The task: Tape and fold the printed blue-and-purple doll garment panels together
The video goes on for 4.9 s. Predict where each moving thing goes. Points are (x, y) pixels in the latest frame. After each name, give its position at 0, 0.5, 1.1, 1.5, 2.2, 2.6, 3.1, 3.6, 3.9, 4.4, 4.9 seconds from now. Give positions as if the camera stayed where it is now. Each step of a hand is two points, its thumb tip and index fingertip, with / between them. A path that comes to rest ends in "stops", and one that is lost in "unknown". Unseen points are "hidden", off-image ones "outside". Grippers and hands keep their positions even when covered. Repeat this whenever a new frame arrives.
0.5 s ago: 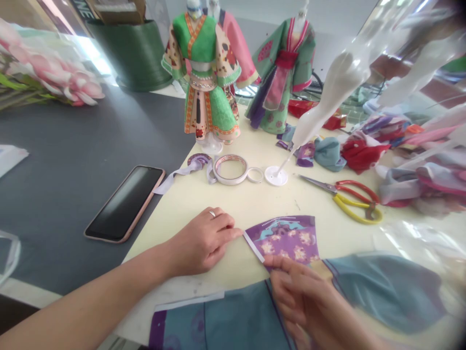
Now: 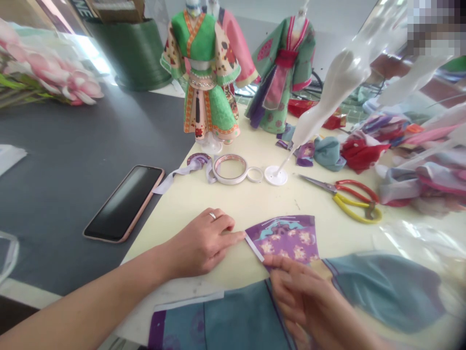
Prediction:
left hand: (227, 243)/(247, 235) (229, 244)/(245, 237) (234, 262)/(255, 251) (235, 267)/(257, 257) (239, 273)/(259, 262) (239, 275)/(260, 266) (242, 275)/(263, 267) (241, 275)/(262, 265) (242, 275)/(264, 265) (242, 274)/(265, 262) (247, 272)/(267, 257)
right hand: (277, 275)/(267, 264) (278, 275)/(266, 264) (279, 274)/(267, 264) (279, 273)/(267, 263) (279, 272)/(266, 262) (281, 272)/(266, 261) (282, 272)/(267, 261) (286, 272)/(268, 260) (286, 272)/(268, 260) (287, 278)/(267, 263) (286, 274)/(275, 270)

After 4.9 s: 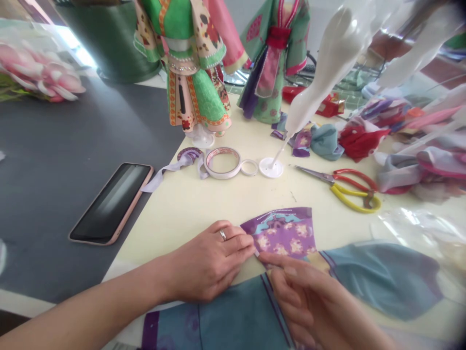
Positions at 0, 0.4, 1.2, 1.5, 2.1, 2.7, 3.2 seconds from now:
blue-and-purple printed doll garment: (291, 260) (290, 260) (283, 275) (290, 296) (302, 288) (304, 280) (298, 252)
left hand: (241, 269)/(261, 252) (242, 269)/(261, 254) (243, 269)/(261, 259) (241, 279)/(259, 259) (245, 228)/(241, 224) (250, 223)/(247, 214) (229, 212)/(232, 197)
right hand: (281, 270)/(270, 266) (280, 268)/(268, 265) (290, 261)/(278, 252) (286, 248)/(277, 228) (309, 216)/(303, 199) (313, 212)/(302, 195) (316, 199)/(317, 176)

